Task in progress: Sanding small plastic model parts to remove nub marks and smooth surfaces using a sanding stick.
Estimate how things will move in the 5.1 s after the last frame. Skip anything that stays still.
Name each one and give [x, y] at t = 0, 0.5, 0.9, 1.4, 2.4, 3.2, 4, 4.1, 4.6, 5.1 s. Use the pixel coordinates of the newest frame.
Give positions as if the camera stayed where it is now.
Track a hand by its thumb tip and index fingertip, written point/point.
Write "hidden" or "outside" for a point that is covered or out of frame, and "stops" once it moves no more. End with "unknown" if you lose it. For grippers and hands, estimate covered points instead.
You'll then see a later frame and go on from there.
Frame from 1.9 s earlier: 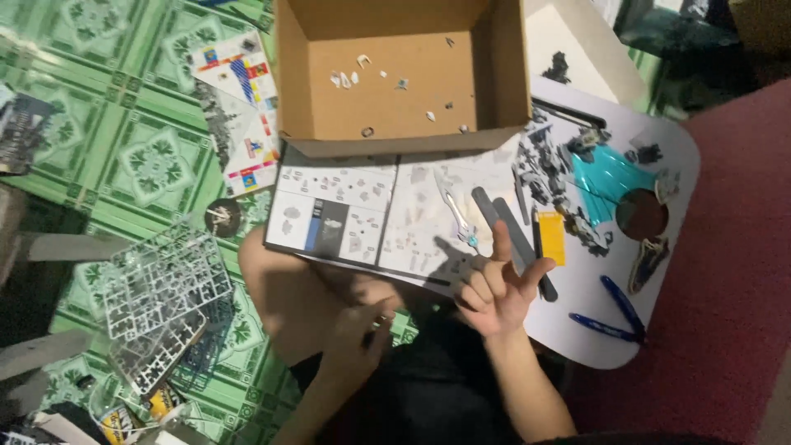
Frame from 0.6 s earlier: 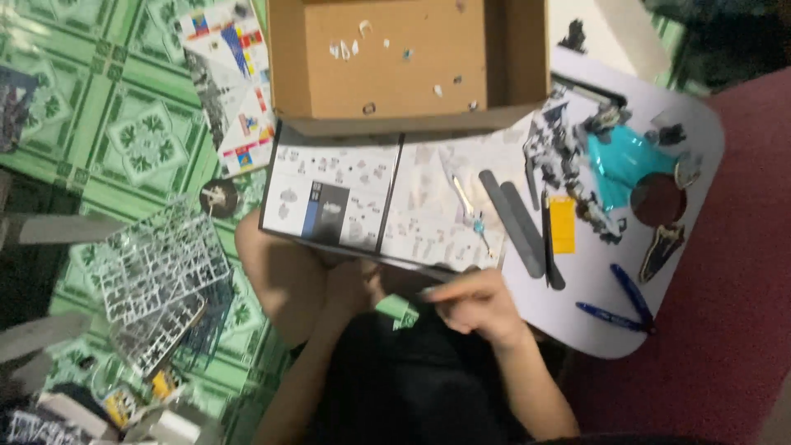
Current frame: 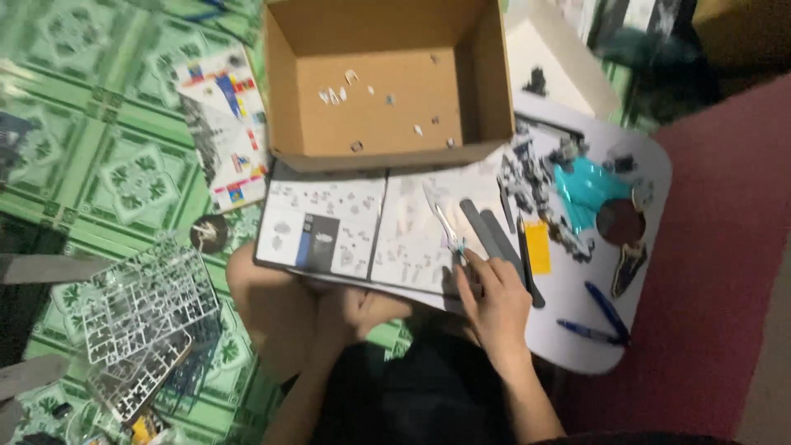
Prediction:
white model sword with teal gem: [447, 226] [419, 250] [422, 242] [400, 282] [414, 292] [639, 225] [621, 208] [621, 210] [596, 194] [596, 197]
left hand: [366, 292]/[364, 307] [381, 323]/[376, 318] [401, 349]/[404, 340] [408, 315]/[406, 287] [415, 313]/[413, 315] [359, 349]/[357, 348] [459, 268]/[440, 211] [415, 252]/[434, 200] [368, 254]/[378, 221] [344, 234]/[372, 264]
right hand: [456, 267]/[466, 255] [463, 266]/[469, 258] [449, 263]/[463, 246] [451, 288]/[447, 282] [433, 306]/[432, 307] [632, 265]/[645, 246] [602, 253]/[613, 237] [600, 248]/[611, 232] [599, 243]/[603, 227] [522, 266]/[508, 254]

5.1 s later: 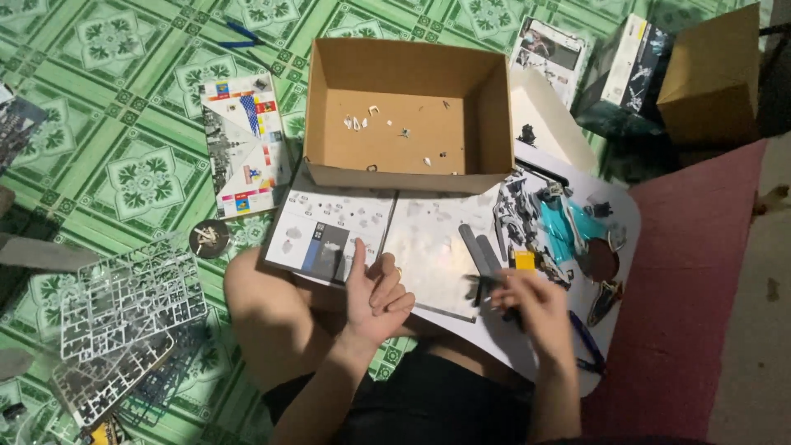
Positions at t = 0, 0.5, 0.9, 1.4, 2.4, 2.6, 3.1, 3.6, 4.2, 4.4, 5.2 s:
thin model sword with dark hilt: hidden hidden hidden hidden [509, 237] [498, 253] [478, 290] [465, 276] [468, 288] [470, 290] [462, 292]
left hand: [354, 242]/[382, 270] [427, 332]/[440, 319] [413, 350]/[411, 344] [404, 341]/[400, 339] [408, 308]/[409, 327] [413, 302]/[419, 313] [449, 284]/[455, 263] [464, 290]/[466, 272] [453, 299]/[459, 289] [457, 297]/[465, 292] [455, 299]/[457, 292]
right hand: [513, 282]/[500, 272] [456, 336]/[446, 307] [429, 337]/[417, 315] [522, 204]/[524, 200] [518, 212]/[523, 205] [506, 239]/[512, 229] [480, 283]/[485, 272] [467, 291]/[469, 284] [461, 301]/[463, 289] stops

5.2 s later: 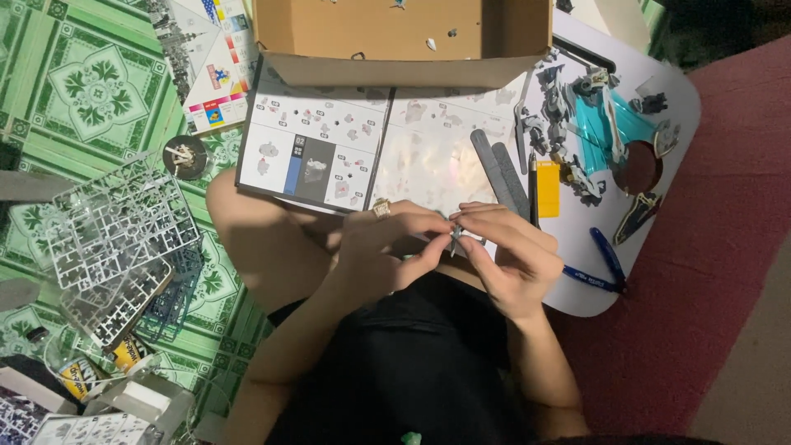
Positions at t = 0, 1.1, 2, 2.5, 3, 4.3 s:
thin model sword with dark hilt: [455, 236] [459, 191] [457, 177] stops
tiny white plastic part: hidden hidden hidden [414, 185] [408, 241] [426, 256]
left hand: [449, 235]/[451, 227] [450, 202]/[456, 195] [453, 190]/[455, 183] [410, 188]/[412, 185] [398, 239]/[399, 233] [417, 257]/[415, 253]
right hand: [457, 237]/[461, 226] [455, 201]/[457, 190] [456, 186]/[452, 204] [470, 170]/[471, 162] [446, 256]/[454, 257] [434, 269]/[444, 268]

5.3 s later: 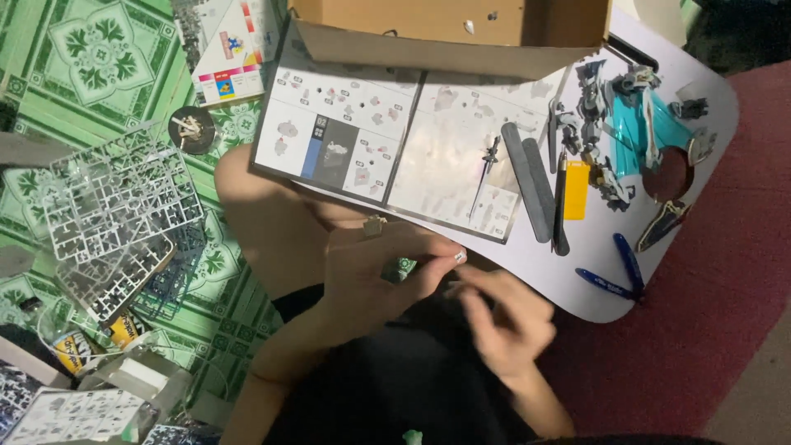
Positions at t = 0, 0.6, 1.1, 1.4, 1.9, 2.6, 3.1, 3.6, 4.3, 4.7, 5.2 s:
black hobby knife: [559, 203] [559, 203] [559, 203] [559, 203] [557, 194] [523, 251] [547, 279] [546, 283] [545, 293] stops
tiny white plastic part: [460, 257] [474, 259] [476, 254] [463, 242] [443, 225] [438, 230] [456, 235] [461, 242] [464, 246] [464, 249] [468, 253]
left hand: [449, 266]/[451, 247] [466, 269]/[473, 253] [468, 259]/[471, 246] [434, 237]/[438, 224] [438, 235]/[435, 212] [446, 233]/[448, 222] [455, 240]/[458, 228] [448, 242]/[454, 231] [453, 248]/[457, 241] [456, 250]/[462, 242] [460, 254]/[465, 242]
right hand: [457, 292]/[461, 274] [473, 259]/[479, 255] [480, 254]/[477, 250] [473, 231]/[475, 222] [562, 186]/[566, 183] [542, 226]/[529, 207] [541, 273]/[533, 235] [506, 276]/[498, 257] [490, 272]/[489, 257] stops

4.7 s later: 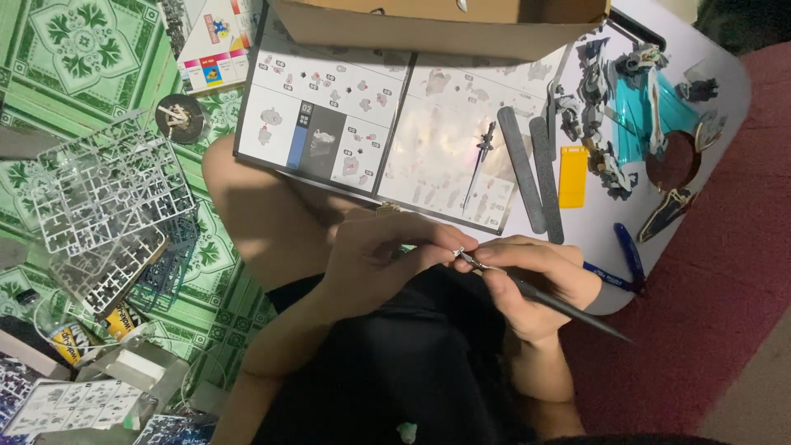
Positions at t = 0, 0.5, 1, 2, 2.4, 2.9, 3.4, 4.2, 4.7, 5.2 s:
black hobby knife: [546, 299] [544, 301] [542, 290] [551, 294] [550, 274] [551, 277] [564, 266] [558, 282] [551, 289] [553, 288]
tiny white plastic part: [457, 252] [461, 257] [463, 253] [481, 268] [468, 247] [463, 250] [452, 239] [448, 242] [457, 251] [463, 251]
left hand: [448, 253]/[455, 244] [453, 258]/[457, 245] [455, 257]/[457, 248] [485, 276]/[486, 262] [468, 266]/[467, 244] [461, 267]/[461, 246] [442, 257]/[446, 238] [442, 258]/[443, 242] [452, 264]/[460, 243] [460, 265]/[471, 242]
right hand: [484, 275]/[481, 261] [483, 275]/[480, 261] [496, 280]/[486, 259] [506, 278]/[510, 258] [510, 241]/[506, 217] [518, 239]/[510, 213] [531, 218]/[519, 201] [527, 246]/[509, 219] [505, 250]/[507, 223] [503, 251]/[503, 228]

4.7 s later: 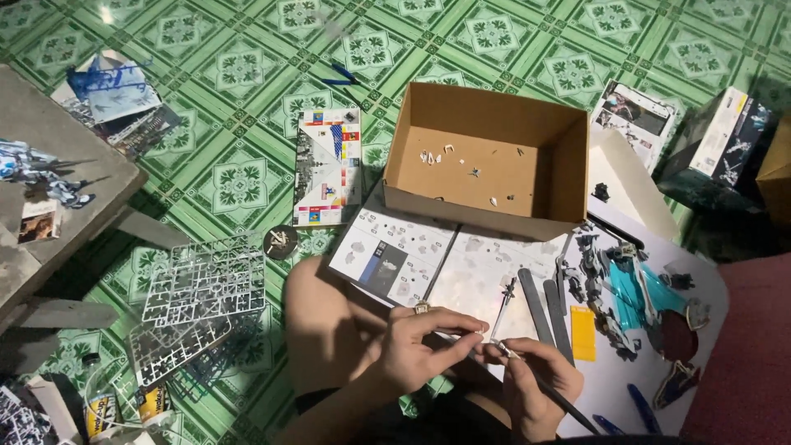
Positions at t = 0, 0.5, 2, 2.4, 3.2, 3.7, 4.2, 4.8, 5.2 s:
black hobby knife: [548, 391] [549, 392] [547, 386] [545, 389] [546, 391] [545, 391] [560, 392] [570, 400] [570, 410]
tiny white plastic part: [480, 334] [483, 336] [502, 340] [497, 340] [502, 344] [501, 345] [500, 347] [506, 348] [507, 352]
left hand: [475, 344]/[482, 327] [480, 347]/[489, 329] [496, 349]/[497, 328] [493, 348]/[495, 328] [491, 355]/[496, 334] [489, 356]/[495, 332] [494, 354]/[501, 339] [499, 356]/[506, 343] [500, 359]/[508, 348]
right hand: [513, 362]/[514, 340] [512, 365]/[512, 346] [509, 365]/[509, 358] [516, 371]/[511, 363] [512, 372]/[508, 364] [507, 369]/[503, 363] [524, 380]/[516, 368] [531, 380]/[522, 369] [532, 388]/[526, 376]

